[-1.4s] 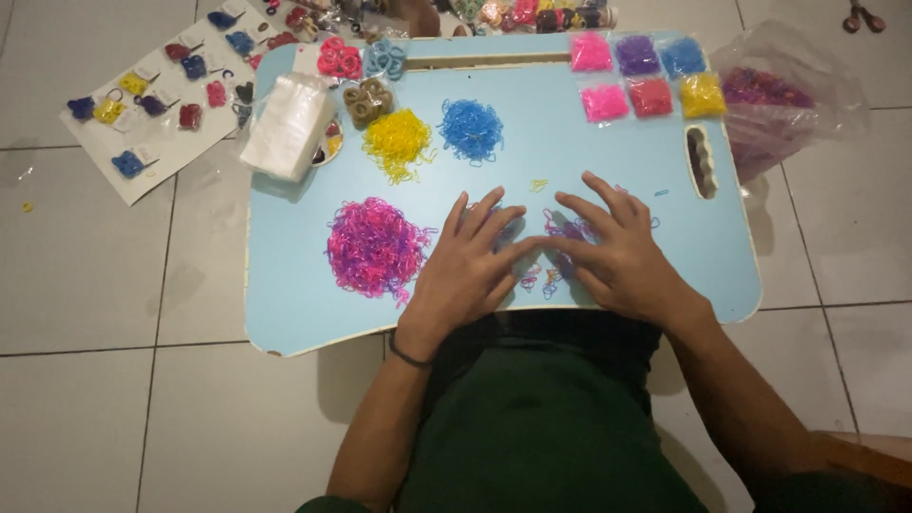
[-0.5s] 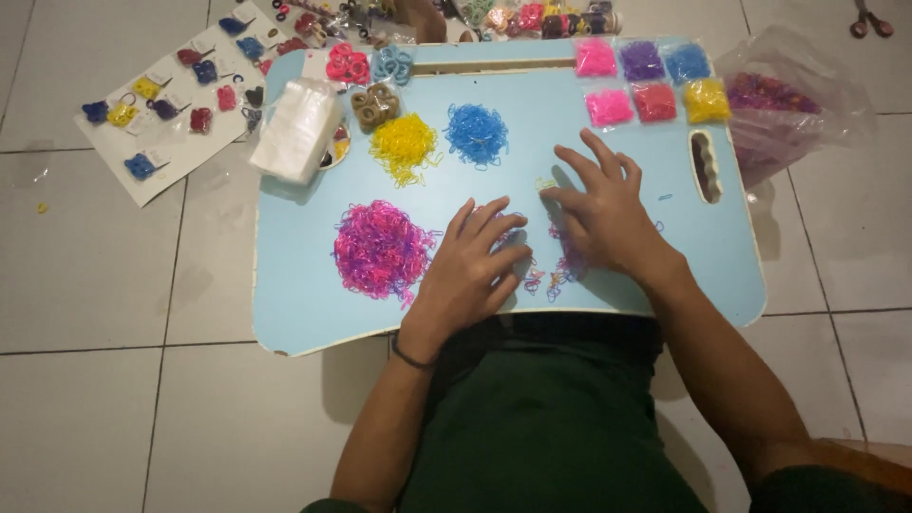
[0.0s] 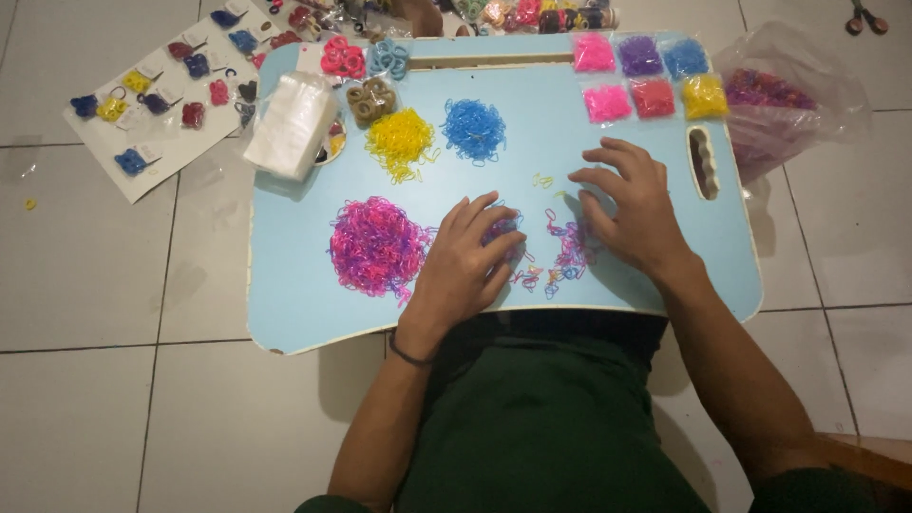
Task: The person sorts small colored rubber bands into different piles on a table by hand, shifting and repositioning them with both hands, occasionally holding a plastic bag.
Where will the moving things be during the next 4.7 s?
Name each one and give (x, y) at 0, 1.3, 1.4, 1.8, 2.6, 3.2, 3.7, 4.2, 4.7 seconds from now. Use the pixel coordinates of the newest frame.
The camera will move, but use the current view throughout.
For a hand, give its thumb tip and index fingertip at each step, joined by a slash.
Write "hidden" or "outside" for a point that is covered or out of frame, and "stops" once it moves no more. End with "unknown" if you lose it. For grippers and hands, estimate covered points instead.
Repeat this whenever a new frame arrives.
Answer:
left hand: (513, 256)/(526, 239) (516, 263)/(531, 270) (517, 262)/(531, 270) (517, 266)/(530, 275) (519, 267)/(536, 258) (526, 282)/(547, 272) (530, 281)/(539, 271) (529, 276)/(542, 261) (530, 278)/(544, 260)
right hand: (583, 190)/(570, 180) (571, 277)/(536, 268) (569, 276)/(537, 270) (563, 246)/(532, 231) (574, 228)/(563, 218) (585, 281)/(559, 275) (582, 264)/(556, 252) (585, 276)/(560, 267) (584, 277)/(561, 266)

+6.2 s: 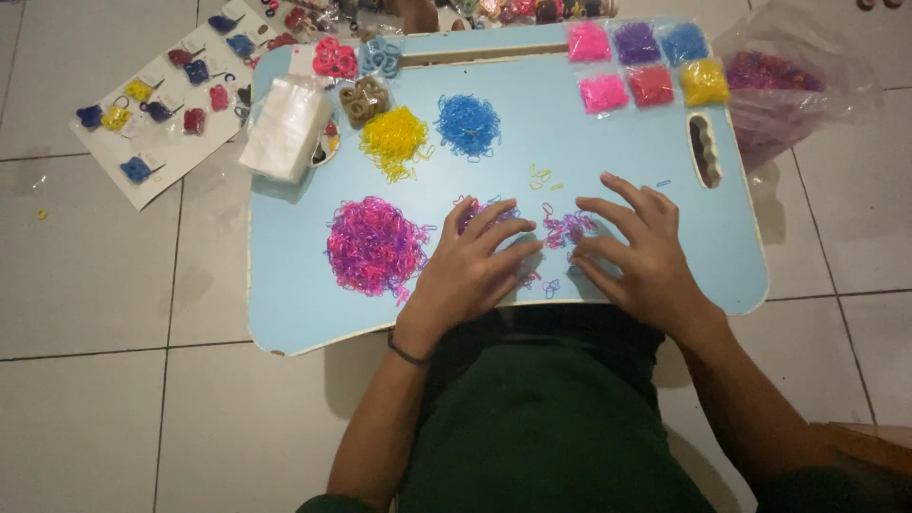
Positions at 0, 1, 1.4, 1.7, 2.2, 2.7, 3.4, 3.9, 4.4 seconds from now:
mixed pink, purple and blue rubber bands: (536, 235) (535, 237) (531, 237) (528, 239) (534, 241) (529, 242) (523, 243) (514, 244) (500, 236)
left hand: (524, 270)/(539, 247) (518, 263)/(530, 249) (511, 256)/(518, 249) (508, 254)/(516, 248) (505, 251)/(515, 245) (509, 259)/(524, 237) (517, 265)/(540, 235) (491, 236)/(520, 206) (417, 235)/(440, 189)
right hand: (575, 257)/(572, 250) (566, 258)/(555, 250) (548, 268)/(532, 254) (539, 218)/(529, 205) (580, 174)/(570, 170) (570, 248)/(551, 225) (600, 239)/(586, 217) (612, 258)/(588, 244) (581, 249)/(567, 221)

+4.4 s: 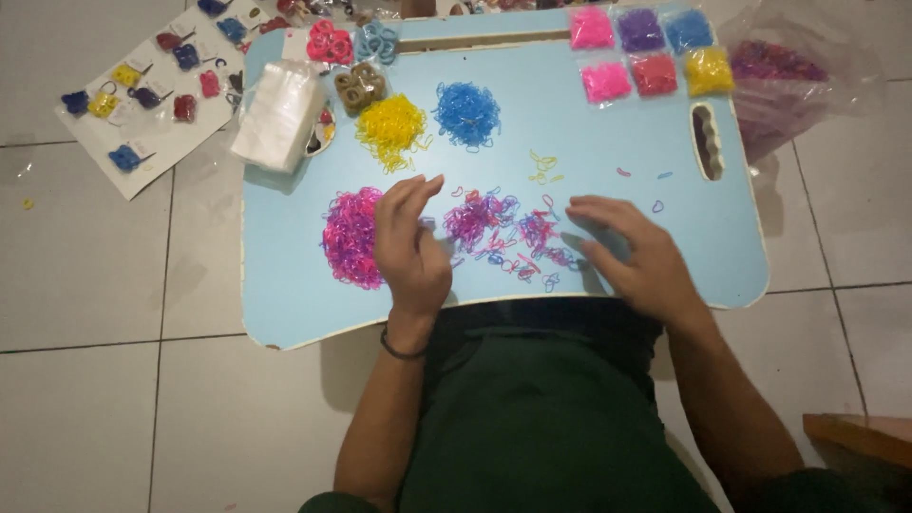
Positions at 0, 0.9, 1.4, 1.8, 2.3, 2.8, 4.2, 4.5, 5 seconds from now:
left hand: (418, 229)/(442, 182) (434, 220)/(460, 196) (442, 217)/(466, 204) (459, 223)/(467, 203) (481, 224)/(494, 200) stops
right hand: (586, 245)/(571, 216) (480, 254)/(467, 206) (507, 222)/(478, 201) (539, 166)/(533, 162) (534, 190)/(498, 192) (595, 222)/(567, 210) (630, 209)/(597, 193) (613, 219)/(587, 201) (544, 257)/(525, 224)

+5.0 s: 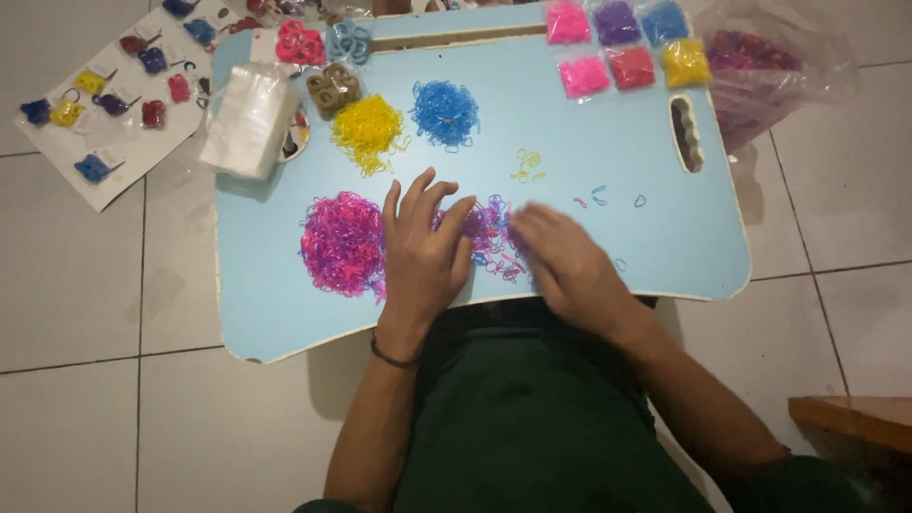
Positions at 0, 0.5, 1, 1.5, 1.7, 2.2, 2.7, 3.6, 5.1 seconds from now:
left hand: (466, 225)/(477, 200) (500, 253)/(514, 235) (520, 277)/(547, 249) (513, 275)/(542, 248) (519, 279)/(553, 251) (521, 279)/(546, 254) (522, 281)/(544, 256) (516, 259)/(523, 234) (500, 251)/(520, 229)
right hand: (529, 255)/(508, 223) (576, 250)/(564, 233) (576, 262)/(557, 253) (582, 250)/(561, 242) (584, 269)/(562, 264) (586, 263)/(571, 255) (576, 272)/(563, 265) (589, 240)/(580, 228) (558, 268)/(541, 254)

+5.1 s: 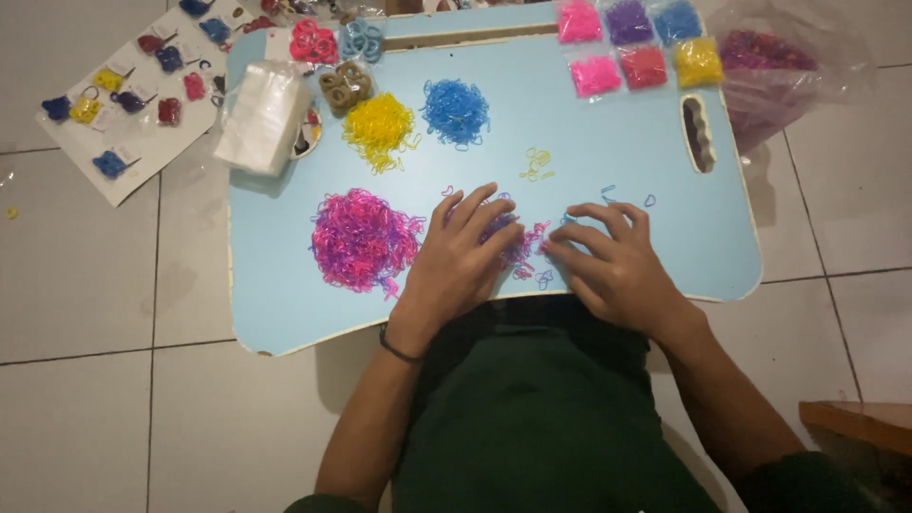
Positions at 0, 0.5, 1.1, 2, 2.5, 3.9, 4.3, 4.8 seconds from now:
right hand: (564, 268)/(547, 253) (572, 274)/(554, 257) (573, 259)/(572, 246) (575, 246)/(572, 237) (579, 247)/(571, 238) (558, 260)/(539, 246) (567, 270)/(543, 259) (577, 269)/(555, 261)

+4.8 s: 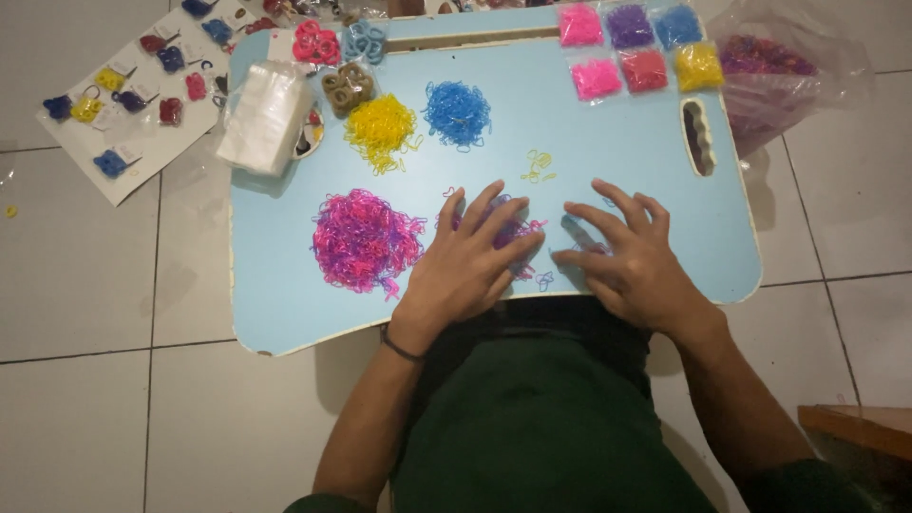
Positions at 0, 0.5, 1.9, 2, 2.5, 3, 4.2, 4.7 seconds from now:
left hand: (511, 266)/(541, 235) (511, 263)/(536, 232) (511, 253)/(523, 233) (510, 249)/(524, 229) (482, 223)/(495, 207) (506, 248)/(522, 225) (521, 285)/(536, 270) (520, 275)/(529, 261)
right hand: (579, 268)/(558, 261) (566, 253)/(545, 243) (588, 235)/(568, 219) (588, 224)/(569, 212) (538, 250)/(522, 234) (556, 267)/(534, 253) (577, 282)/(557, 271) (578, 276)/(554, 265)

